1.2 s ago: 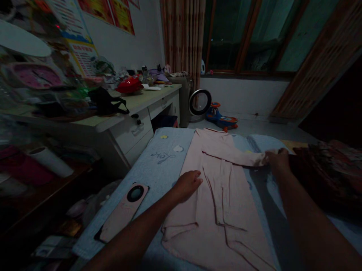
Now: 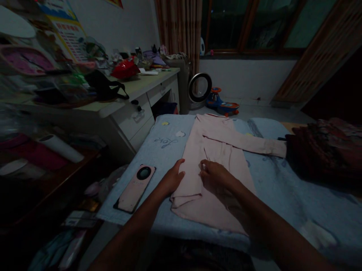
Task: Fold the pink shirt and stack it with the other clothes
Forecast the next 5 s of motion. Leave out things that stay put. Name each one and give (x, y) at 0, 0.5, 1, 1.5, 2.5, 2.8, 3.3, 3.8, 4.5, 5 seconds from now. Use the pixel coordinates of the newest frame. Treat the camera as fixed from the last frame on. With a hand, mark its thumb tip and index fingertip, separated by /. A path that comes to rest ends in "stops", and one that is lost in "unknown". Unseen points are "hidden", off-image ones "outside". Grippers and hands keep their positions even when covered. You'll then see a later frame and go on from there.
left hand: (184, 172)/(185, 160) (186, 207)/(182, 174) (172, 204)/(179, 197) (182, 204)/(179, 200) (198, 155)/(197, 147) (196, 149)/(197, 145) (194, 140)/(194, 135) (191, 137)/(191, 137) (196, 142)/(199, 138) (201, 137)/(200, 131)
right hand: (202, 172)/(201, 166) (199, 181)/(198, 170) (203, 181)/(201, 175) (203, 186)/(200, 185) (248, 141)/(251, 138) (248, 139)/(250, 141) (255, 125)/(258, 120) (204, 140)/(206, 141) (212, 140)/(213, 139) (241, 134)/(242, 133)

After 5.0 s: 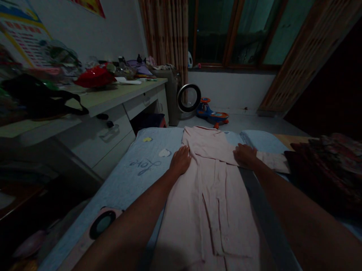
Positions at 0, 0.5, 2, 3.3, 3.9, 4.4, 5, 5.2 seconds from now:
pink long-sleeved shirt: (209, 184) (210, 184) (209, 181) (210, 184) (209, 192) (211, 199) (213, 206) (213, 203)
left hand: (190, 157)/(189, 148) (193, 158)/(192, 150) (194, 136)/(193, 135) (198, 156)/(196, 149) (198, 210)/(197, 190) outside/(194, 260) outside outside
right hand: (235, 151)/(236, 149) (244, 138)/(248, 138) (216, 157)/(215, 152) (225, 157)/(221, 154) (224, 158)/(220, 154) (193, 213)/(190, 212) outside outside

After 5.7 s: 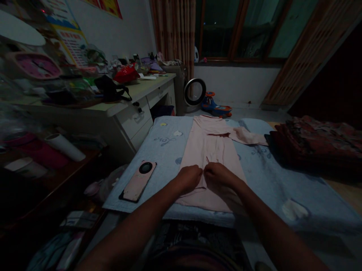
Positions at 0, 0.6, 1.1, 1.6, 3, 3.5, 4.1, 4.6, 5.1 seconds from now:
left hand: (200, 175)/(200, 177) (208, 148)/(207, 148) (211, 140)/(211, 138) (212, 140)/(212, 137) (214, 141)/(213, 139) (211, 141)/(210, 132) (212, 142)/(212, 134) (211, 140)/(212, 133) (213, 152)/(210, 146)
right hand: (208, 171)/(205, 174) (219, 149)/(217, 149) stops

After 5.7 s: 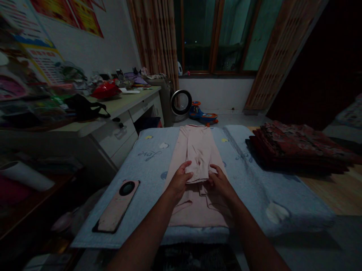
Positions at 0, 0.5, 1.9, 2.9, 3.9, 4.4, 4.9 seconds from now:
left hand: (195, 175)/(192, 162) (185, 185)/(185, 174) (183, 188)/(183, 179) (187, 141)/(190, 139) unknown
right hand: (209, 172)/(209, 166) (198, 188)/(195, 179) (205, 185)/(202, 182) (205, 147)/(204, 147) (206, 143)/(208, 143) (208, 144)/(208, 144) (205, 145)/(202, 142)

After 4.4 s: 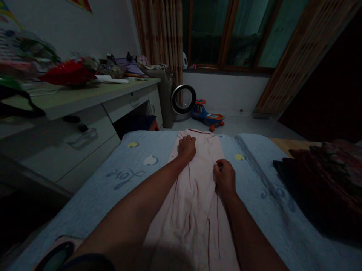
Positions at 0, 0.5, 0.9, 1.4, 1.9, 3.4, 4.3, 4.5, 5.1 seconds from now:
pink long-sleeved shirt: (197, 194) (196, 196) (197, 195) (196, 198) (199, 205) (201, 211) (199, 217) (197, 215) (198, 213)
left hand: (194, 145)/(196, 143) (205, 155)/(202, 152) (200, 150)/(196, 144) (203, 165)/(202, 157) (196, 198)/(196, 182) (202, 235)/(203, 209) (212, 269)/(200, 221) outside/(201, 225) (192, 233)/(188, 207)
right hand: (216, 165)/(216, 163) (211, 167)/(208, 161) (202, 173)/(202, 162) (204, 171)/(207, 161) (205, 171)/(209, 161) (206, 233)/(205, 206) (202, 208)/(196, 193) (200, 198)/(200, 183) (188, 189)/(187, 176)

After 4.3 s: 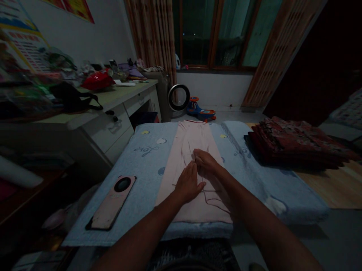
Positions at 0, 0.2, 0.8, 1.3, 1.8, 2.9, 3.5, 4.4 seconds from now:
left hand: (204, 183)/(197, 165) (205, 184)/(198, 168) (193, 172)/(189, 162) (190, 162)/(188, 154) (194, 164)/(188, 155) (194, 165)/(192, 154) (199, 171)/(199, 163) (189, 161)/(189, 155)
right hand: (198, 158)/(194, 154) (197, 157)/(196, 151) (189, 154)/(187, 148) (188, 151)/(184, 147) (186, 142)/(186, 138) (186, 140)/(185, 138) (190, 139)/(189, 135) (194, 144)/(193, 141)

